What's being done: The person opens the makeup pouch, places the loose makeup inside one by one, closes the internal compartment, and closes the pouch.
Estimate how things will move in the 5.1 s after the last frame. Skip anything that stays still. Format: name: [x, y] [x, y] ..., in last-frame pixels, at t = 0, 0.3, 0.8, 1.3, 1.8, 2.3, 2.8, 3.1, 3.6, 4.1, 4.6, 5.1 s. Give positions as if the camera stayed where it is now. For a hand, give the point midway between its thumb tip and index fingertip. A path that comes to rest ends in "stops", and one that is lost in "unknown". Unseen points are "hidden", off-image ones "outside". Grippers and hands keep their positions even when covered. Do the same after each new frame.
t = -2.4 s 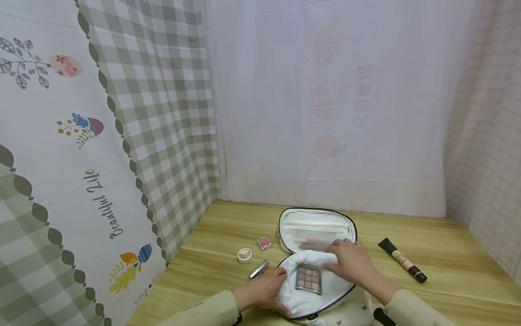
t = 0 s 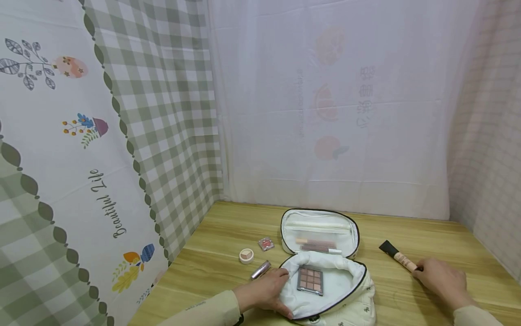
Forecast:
black and beige foundation tube: [404, 261] [403, 261] [400, 256] [390, 246] [373, 240] [352, 241] [330, 255] [322, 266] [317, 284] [316, 296] stops
right hand: [422, 277] [423, 276] [420, 267] [408, 254] [391, 249] [370, 251] [350, 263] [342, 273] [339, 290] [338, 305] [337, 307] [348, 292]

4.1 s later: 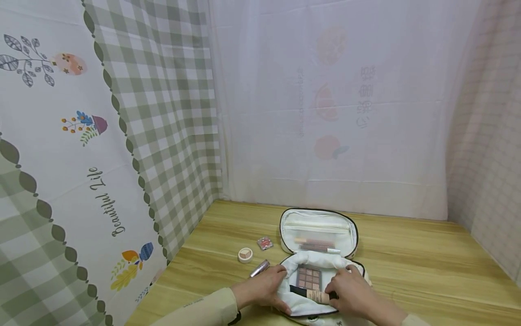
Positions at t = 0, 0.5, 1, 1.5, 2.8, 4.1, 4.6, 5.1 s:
round white concealer pot: [245, 255] [245, 255] [245, 255] [245, 255] [244, 253] [267, 241] [302, 247] [327, 265]
left hand: [293, 298] [294, 297] [293, 295] [294, 290] [251, 257] [274, 246] [311, 252] [336, 270]
right hand: [336, 305] [335, 307] [347, 292] [363, 302] stops

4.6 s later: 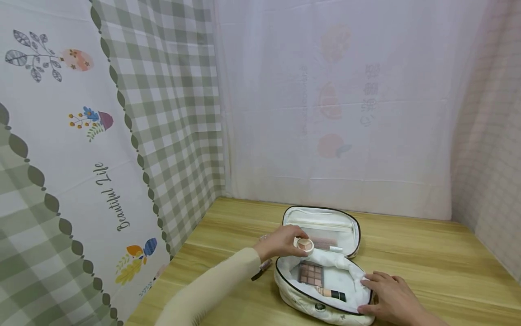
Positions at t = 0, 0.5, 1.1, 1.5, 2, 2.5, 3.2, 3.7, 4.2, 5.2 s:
round white concealer pot: [304, 244] [329, 263] [334, 274] stops
small clear pink blush compact: [267, 240] [267, 240] [267, 240] [267, 240] [267, 240] [267, 240] [267, 239] [268, 233] [298, 238] [342, 274]
left hand: [314, 250] [338, 269] [342, 280] [343, 283] [320, 248] [276, 235] [268, 245] [274, 239] [302, 241] [347, 277]

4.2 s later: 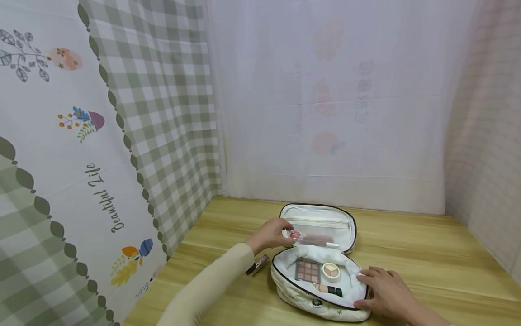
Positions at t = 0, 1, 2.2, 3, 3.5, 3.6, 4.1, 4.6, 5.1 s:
small clear pink blush compact: [294, 235] [339, 270] [344, 281] stops
metallic lipstick tube: [259, 265] [259, 265] [259, 265] [259, 265] [260, 263] [260, 262] [260, 262] [264, 246] [289, 254]
left hand: [299, 238] [343, 273] [341, 270] [269, 258] [269, 266] [268, 264] [260, 269] [266, 253] [289, 253]

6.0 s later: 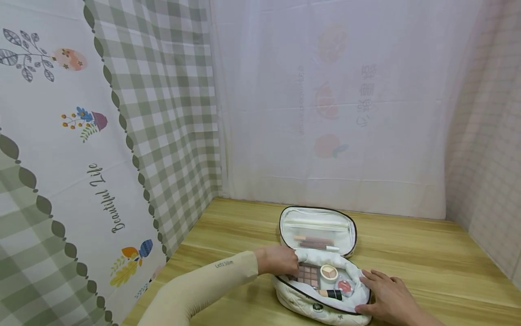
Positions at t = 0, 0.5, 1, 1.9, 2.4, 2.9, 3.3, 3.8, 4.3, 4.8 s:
cream quilted makeup pouch: [320, 268] [320, 267] [320, 268] [321, 268] [320, 267] [320, 264] [320, 257] [321, 265] stops
left hand: [295, 276] [293, 276] [291, 250] [287, 224] [289, 222] [289, 213] [289, 209] [285, 229] [286, 224] [293, 212]
right hand: [363, 299] [362, 298] [363, 286] [363, 231] [358, 230] [363, 220] [364, 216] [365, 236] [364, 232] [361, 226]

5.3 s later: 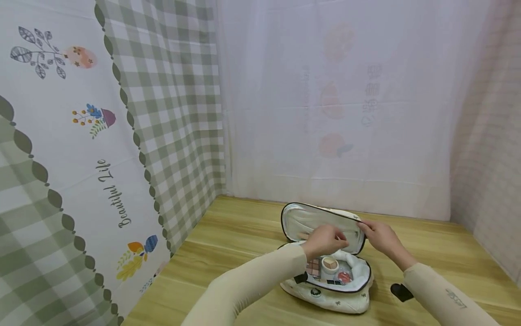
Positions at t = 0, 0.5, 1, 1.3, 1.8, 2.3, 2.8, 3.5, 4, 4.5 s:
left hand: [353, 244] [363, 243] [362, 240] [359, 238] [355, 235] [348, 234] [338, 231] [316, 227] [303, 222] [289, 219]

